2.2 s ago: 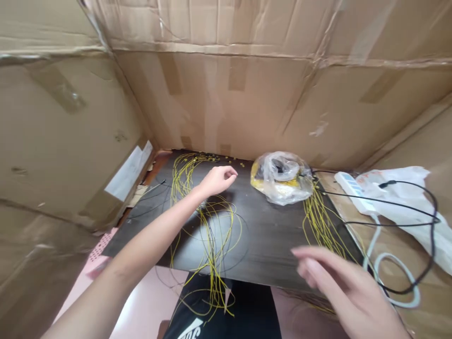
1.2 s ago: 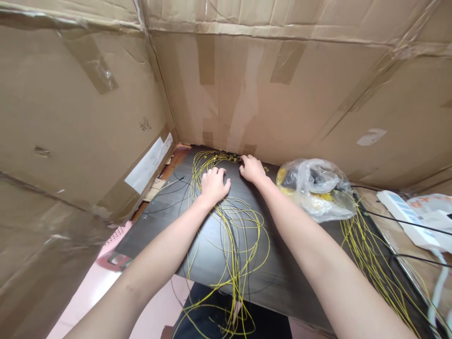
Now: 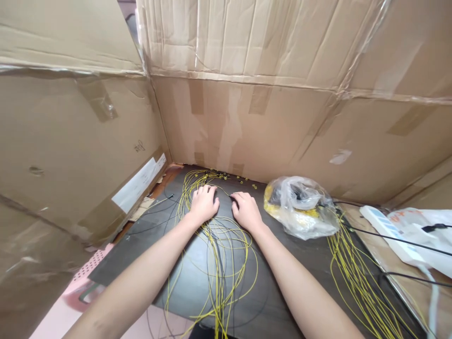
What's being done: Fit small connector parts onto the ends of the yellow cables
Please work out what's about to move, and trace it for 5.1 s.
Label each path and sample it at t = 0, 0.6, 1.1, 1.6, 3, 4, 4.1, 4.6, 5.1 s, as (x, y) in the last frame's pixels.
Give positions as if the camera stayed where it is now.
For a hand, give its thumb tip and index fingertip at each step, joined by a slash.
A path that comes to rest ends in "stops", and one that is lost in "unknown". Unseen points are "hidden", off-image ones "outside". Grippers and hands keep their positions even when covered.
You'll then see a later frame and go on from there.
left hand: (216, 198)/(217, 189) (221, 200)/(223, 195) (225, 205)/(232, 198) (227, 205)/(230, 203) stops
right hand: (234, 202)/(229, 198) (235, 202)/(233, 202) (228, 204)/(224, 205) (229, 205)/(228, 205) (229, 205)/(228, 204) (229, 203)/(230, 206) (230, 203)/(231, 206) (232, 206)/(229, 205) (241, 185)/(241, 183)

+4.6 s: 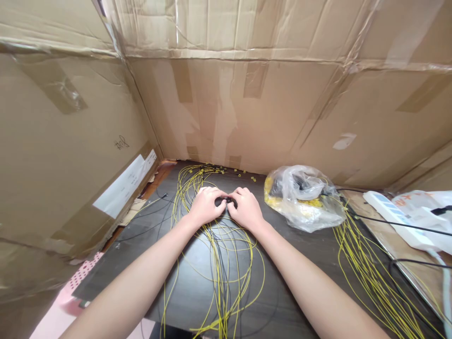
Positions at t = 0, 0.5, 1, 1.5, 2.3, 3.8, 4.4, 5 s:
left hand: (224, 200)/(228, 198) (224, 199)/(228, 198) (224, 199)/(228, 198) (224, 200)/(228, 198) (227, 198)/(230, 195) (225, 194)/(226, 194) (227, 203)/(230, 203) (224, 196)/(227, 187)
right hand: (231, 201)/(227, 200) (238, 178)/(239, 176) (224, 172)/(223, 171) (230, 174)/(229, 175) (232, 199)/(229, 195) (229, 196)/(227, 198) (235, 187)/(233, 185) (234, 192)/(231, 188)

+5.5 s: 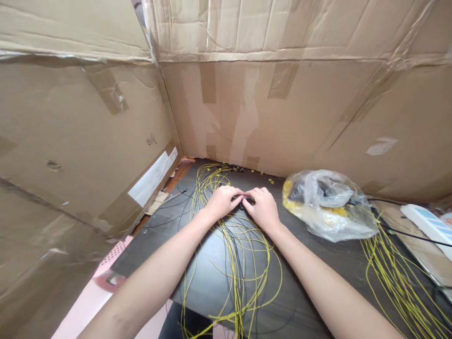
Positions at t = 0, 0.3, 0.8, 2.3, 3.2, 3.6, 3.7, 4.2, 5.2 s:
right hand: (244, 198)/(243, 199) (242, 198)/(241, 200) (246, 193)/(243, 193) (243, 195)/(241, 196) (243, 194)/(241, 197) (245, 189)/(242, 187) (242, 178)/(238, 176) (236, 165)/(231, 165) (229, 170)/(227, 169)

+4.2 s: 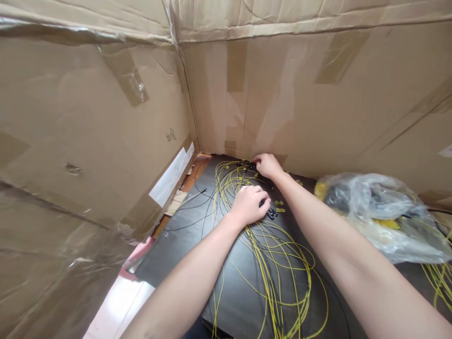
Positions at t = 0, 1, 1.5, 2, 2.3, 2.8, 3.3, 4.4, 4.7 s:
bundle of yellow and black cables: (261, 260) (264, 264) (267, 275) (268, 275) (269, 276) stops
single yellow and black cable with connector: hidden (184, 204) (182, 212) (182, 129) (354, 101) (334, 146) (398, 287) (403, 167) (425, 169)
right hand: (259, 164)/(252, 162) (252, 169)/(248, 167) (197, 198)/(195, 203) (207, 136)/(219, 145) (416, 64)/(375, 102) (418, 135)/(417, 150) (429, 196)/(413, 196) outside outside

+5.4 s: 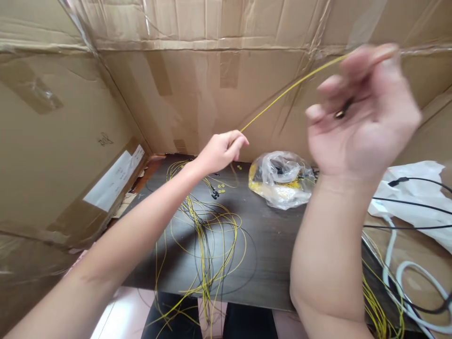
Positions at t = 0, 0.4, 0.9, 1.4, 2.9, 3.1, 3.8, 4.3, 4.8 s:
bundle of yellow and black cables: (203, 240) (203, 240) (203, 240) (203, 240) (203, 240) (202, 246) stops
single yellow and black cable with connector: (279, 96) (291, 102) (339, 228) (242, 214) (252, 246) (249, 256) hidden hidden hidden
left hand: (244, 140)/(246, 147) (197, 100)/(198, 114) unknown
right hand: (369, 76)/(356, 74) (431, 118)/(426, 87) (322, 114)/(321, 113) (229, 155)/(226, 158) (223, 184)/(223, 183) (228, 183)/(229, 187) (224, 193)/(226, 191) (224, 194)/(227, 192) (228, 192)/(229, 190)

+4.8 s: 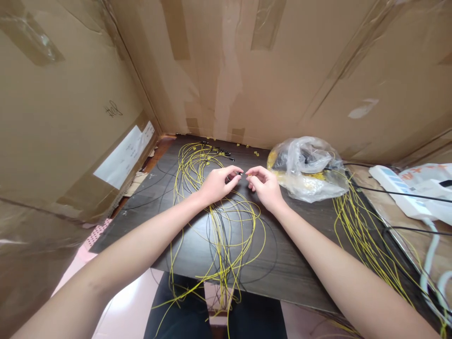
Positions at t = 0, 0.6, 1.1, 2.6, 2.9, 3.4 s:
right hand: (246, 177)/(247, 176) (242, 174)/(242, 175) (241, 176)/(240, 175) (241, 177)/(241, 179) (240, 177)/(241, 181) (241, 174)/(243, 184)

